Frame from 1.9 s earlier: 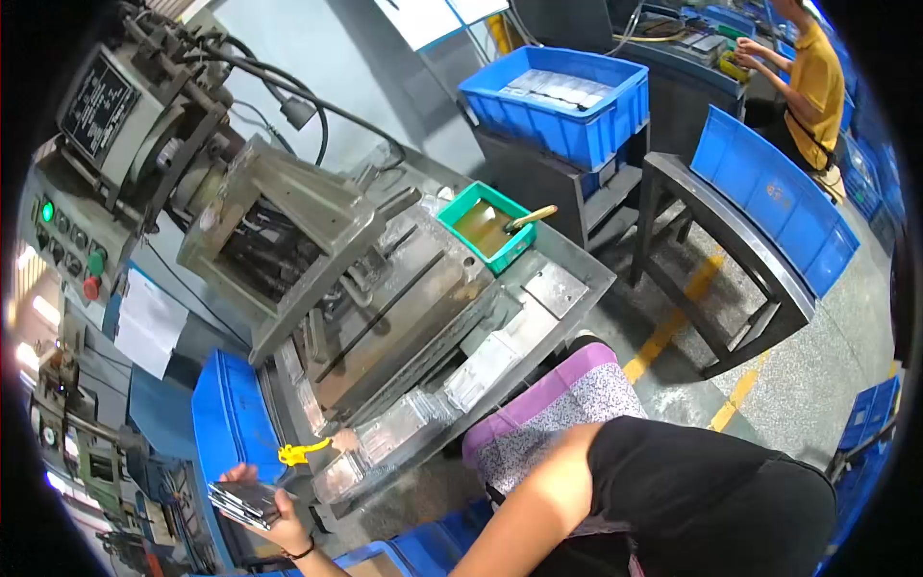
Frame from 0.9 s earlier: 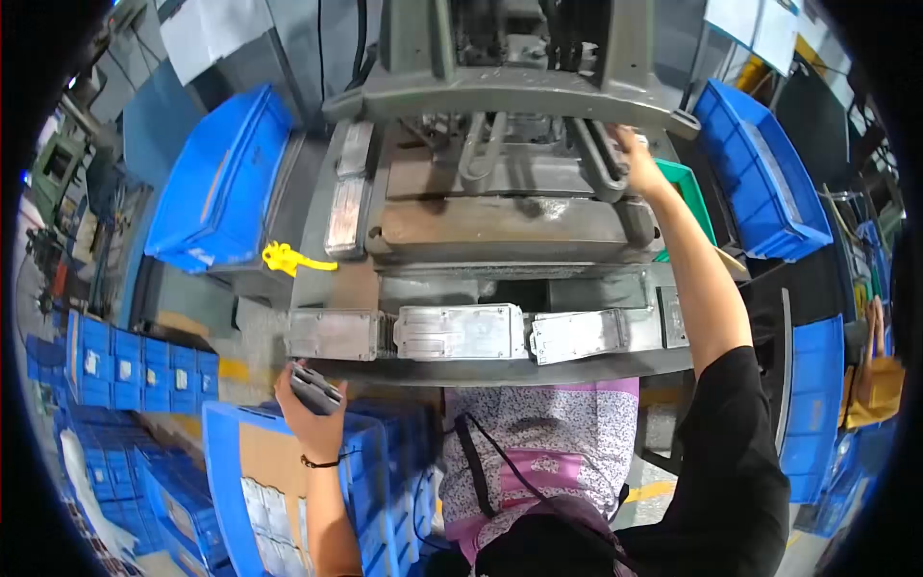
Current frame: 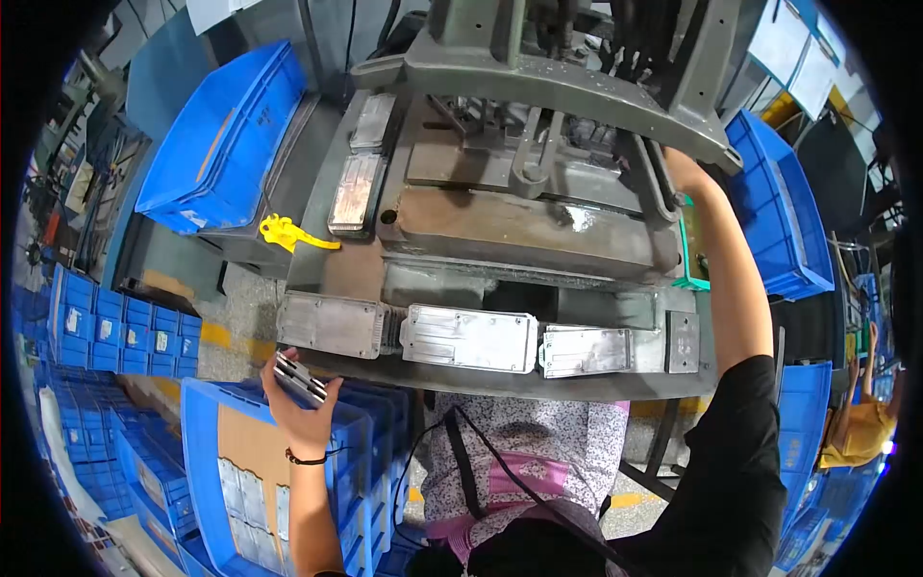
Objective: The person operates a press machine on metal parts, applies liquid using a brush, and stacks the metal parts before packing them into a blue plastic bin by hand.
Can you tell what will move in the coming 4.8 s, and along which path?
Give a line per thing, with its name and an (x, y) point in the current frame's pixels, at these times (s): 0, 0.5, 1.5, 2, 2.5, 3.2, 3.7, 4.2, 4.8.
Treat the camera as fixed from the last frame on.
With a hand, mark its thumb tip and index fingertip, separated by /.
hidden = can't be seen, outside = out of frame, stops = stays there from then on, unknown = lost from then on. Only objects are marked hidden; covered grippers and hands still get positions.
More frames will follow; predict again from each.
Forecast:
stack of silver metal plates: (300, 381) (286, 379) (433, 446) (473, 405) (246, 422) (249, 416) (250, 414) (297, 445) (471, 473)
silver metal plate: hidden (686, 248) (587, 349) stops
silver metal plate: hidden hidden (444, 443) (495, 402) (684, 224) (677, 169) hidden hidden hidden
left hand: (335, 382)/(277, 354) (325, 381)/(268, 356) (374, 437)/(462, 381) (455, 430)/(474, 350) (258, 412)/(234, 386) (274, 407)/(241, 383) (278, 408)/(243, 381) (340, 441)/(294, 398) (503, 503)/(448, 445)
right hand: (634, 163)/(632, 135) (700, 283)/(699, 227) (606, 386)/(606, 330) (536, 467)/(554, 395) (692, 258)/(706, 222) (666, 183)/(666, 150) (617, 164)/(619, 138) (689, 265)/(683, 254) (471, 504)/(450, 435)

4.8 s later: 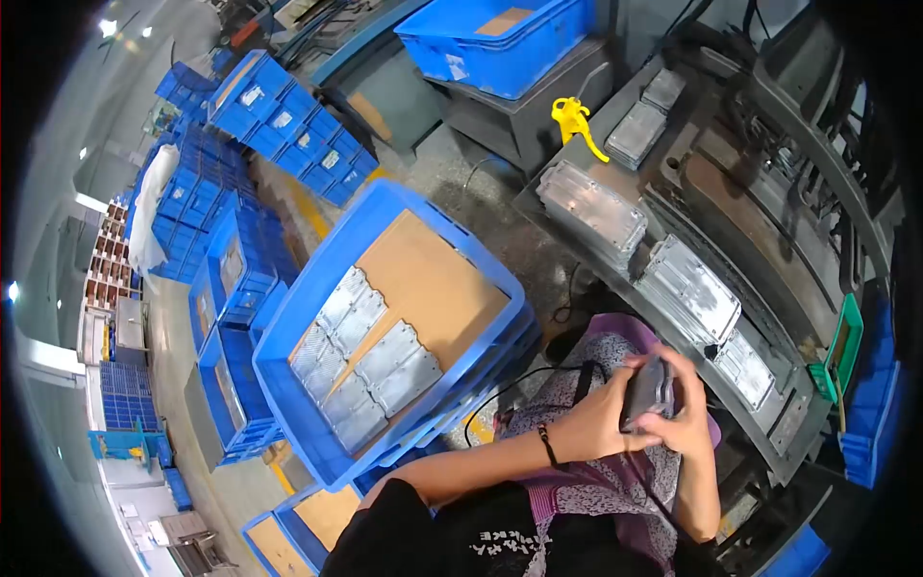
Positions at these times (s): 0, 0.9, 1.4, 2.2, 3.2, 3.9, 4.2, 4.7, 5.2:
stack of silver metal plates: (650, 394) (722, 397) (719, 398) (719, 404) (657, 435) (718, 404) (714, 387) (690, 361) (707, 364)
small bunch of silver metal plates: (392, 364) (412, 376) (362, 321) (383, 312) (382, 307) (525, 298) (685, 349) (713, 354) hidden
left hand: (648, 440)/(642, 360) (412, 386)/(396, 380) (369, 327)/(347, 314) (392, 333)/(365, 302) (393, 314)/(370, 288) (497, 260)/(523, 231) (657, 313)/(670, 274) (694, 336)/(695, 314) (683, 342)/(698, 334)
right hand: (637, 421)/(660, 348) (753, 411)/(772, 374) (748, 406)/(768, 374) (745, 413)/(766, 380) (660, 418)/(670, 392) (741, 388)/(758, 361) (743, 358)/(754, 333) (737, 345)/(728, 319) (731, 355)/(745, 327)

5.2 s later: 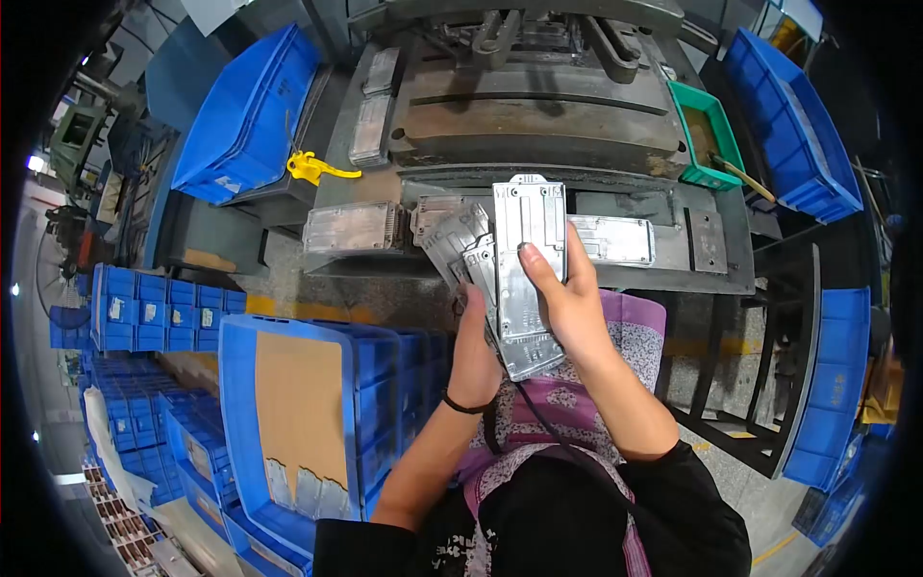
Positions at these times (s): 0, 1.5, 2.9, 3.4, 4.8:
stack of silver metal plates: (512, 281) (527, 308) (534, 306) (513, 310) (337, 319)
left hand: (463, 285)/(493, 260) (467, 297)/(508, 274) (463, 302)/(500, 279) (501, 316)/(502, 286) (301, 318)/(314, 282)
right hand: (518, 258)/(530, 217) (586, 253)/(589, 237) (575, 295)/(573, 277) (576, 293)/(545, 250) (648, 67)/(629, 38)

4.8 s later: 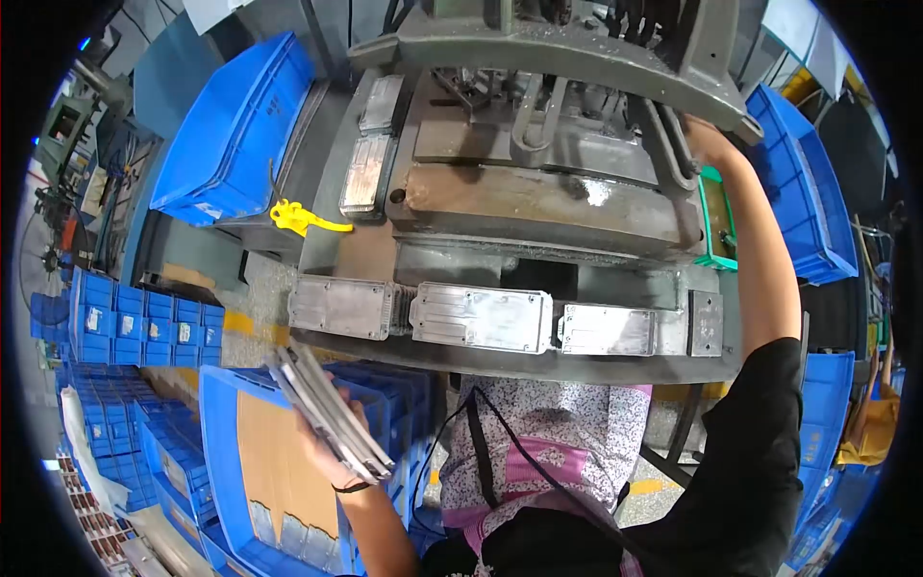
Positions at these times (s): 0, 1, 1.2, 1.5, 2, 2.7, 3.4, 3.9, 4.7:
stack of silver metal plates: (332, 413) (511, 405) (521, 412) (431, 434) (282, 418) stops
silver metal plate: hidden (494, 394) (505, 391) (671, 267) (688, 140) hidden hidden hidden hidden
left hand: (294, 412)/(305, 370) (507, 400)/(482, 361) (515, 398)/(487, 352) (411, 436)/(381, 364) (250, 407)/(258, 389) (251, 405)/(262, 387) (248, 403)/(261, 386) (240, 416)/(249, 393) (238, 412)/(252, 384)
right hand: (676, 137)/(660, 101) (603, 393)/(613, 353) (580, 423)/(585, 408) (726, 260)/(714, 264) (698, 128)/(690, 126) (682, 143)/(679, 113) (690, 181)/(697, 163) (724, 295)/(726, 285) (674, 322)/(677, 307)

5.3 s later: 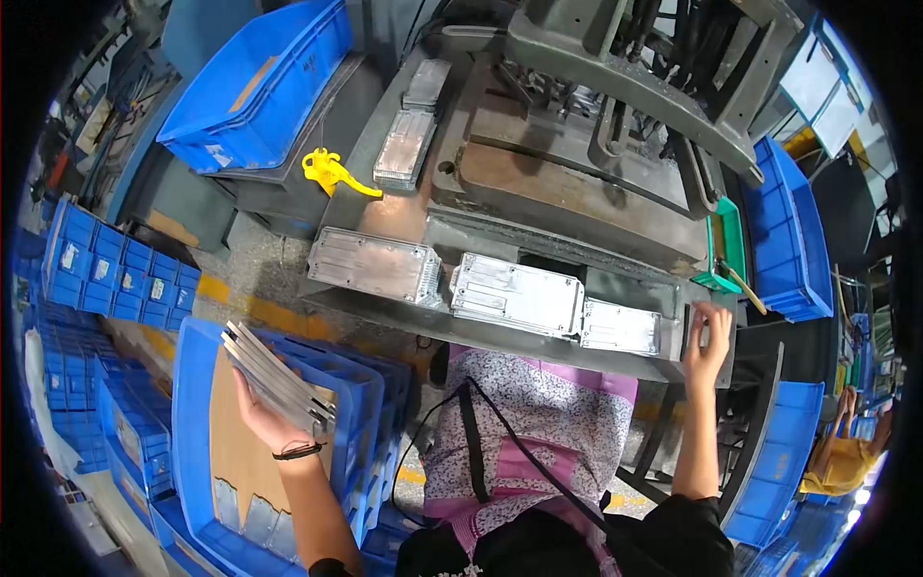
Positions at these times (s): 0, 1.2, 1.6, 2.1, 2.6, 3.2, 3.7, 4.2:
stack of silver metal plates: (278, 379) (278, 380) (279, 378) (279, 379) (296, 385) (486, 366) (510, 355) (332, 369)
silver metal plate: hidden hidden hidden hidden (695, 258) (612, 326) (621, 327) (621, 327)
silver metal plate: hidden hidden hidden hidden hidden (475, 370) (515, 363) (672, 252)
left hand: (232, 370)/(248, 339) (242, 363)/(254, 332) (240, 361)/(254, 332) (240, 364)/(254, 334) (254, 369)/(268, 345) (430, 336)/(450, 313) (456, 333)/(483, 306) (285, 345)/(303, 321)
right hand: (702, 316)/(700, 303) (665, 142)/(665, 127) (678, 141)/(679, 126) (673, 165)/(671, 145) (710, 295)/(716, 241) (640, 357)/(640, 304) (580, 398)/(588, 348) (721, 243)/(707, 242)

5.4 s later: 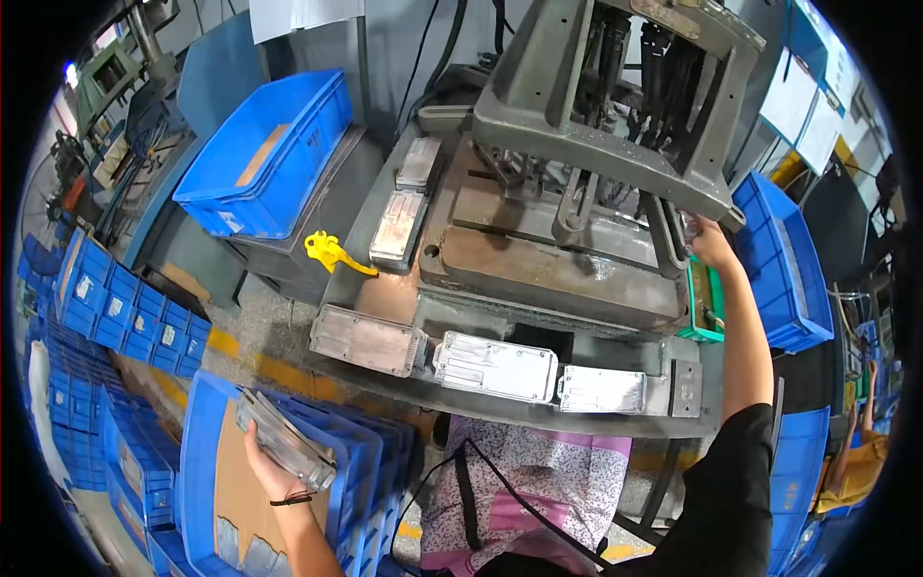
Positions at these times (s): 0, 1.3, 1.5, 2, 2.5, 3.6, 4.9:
right hand: (676, 240)/(681, 205) (675, 236)/(681, 220) (677, 236)/(680, 228) (649, 219)/(646, 205) (743, 315)/(757, 304) (833, 503)/(812, 493) (745, 540)/(716, 538)

